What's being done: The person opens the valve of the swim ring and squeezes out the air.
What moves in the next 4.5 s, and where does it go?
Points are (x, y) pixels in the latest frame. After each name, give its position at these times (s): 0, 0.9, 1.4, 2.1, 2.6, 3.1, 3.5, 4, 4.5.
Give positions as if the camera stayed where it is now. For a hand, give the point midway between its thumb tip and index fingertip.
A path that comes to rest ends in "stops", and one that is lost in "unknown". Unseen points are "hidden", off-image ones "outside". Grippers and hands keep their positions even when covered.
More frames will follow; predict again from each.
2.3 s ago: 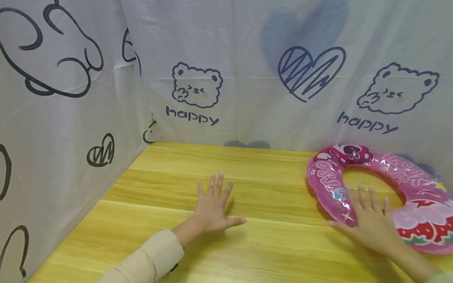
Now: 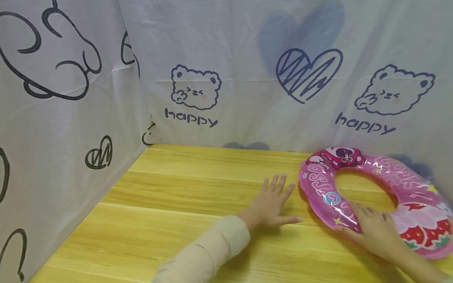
pink inflatable swim ring: (375, 200) (364, 201) (356, 201) (342, 199) (333, 199) (323, 200) (314, 200) (305, 199) (298, 199)
left hand: (292, 197) (309, 198) (307, 197) unknown
right hand: (334, 210) (327, 215) (320, 216) (310, 218) (302, 219) (301, 216) (309, 212) (313, 212) (309, 218)

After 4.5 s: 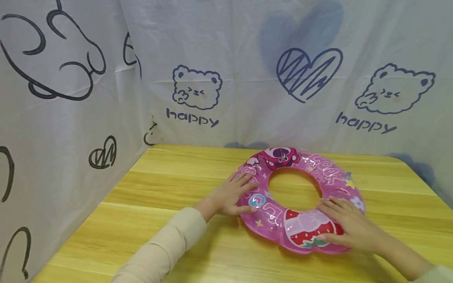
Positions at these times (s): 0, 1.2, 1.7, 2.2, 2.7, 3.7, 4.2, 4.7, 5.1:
pink inflatable swim ring: (299, 197) (290, 197) (289, 197) (286, 197) (279, 199) (267, 200) (261, 201) (257, 201) (257, 201)
left hand: (254, 193) (276, 213) (273, 215) (267, 215) (258, 216) (246, 219) (239, 220) unknown
right hand: (311, 216) (293, 217) (289, 216) (292, 215) (298, 214) (289, 216) (302, 192) (303, 184) (302, 186)

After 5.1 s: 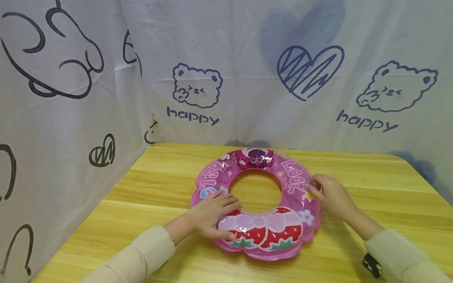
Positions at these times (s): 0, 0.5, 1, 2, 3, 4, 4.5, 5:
right hand: (301, 185) (301, 184) (304, 183) (309, 183) (307, 182) (311, 179) stops

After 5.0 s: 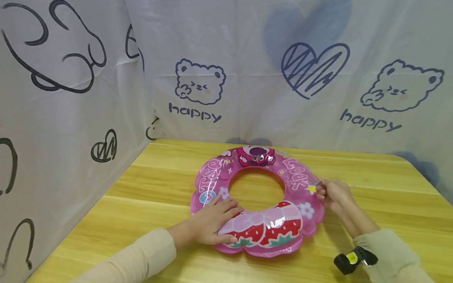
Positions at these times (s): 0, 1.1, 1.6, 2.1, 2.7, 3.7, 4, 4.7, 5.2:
right hand: (312, 177) (280, 189) (261, 211) (260, 215) stops

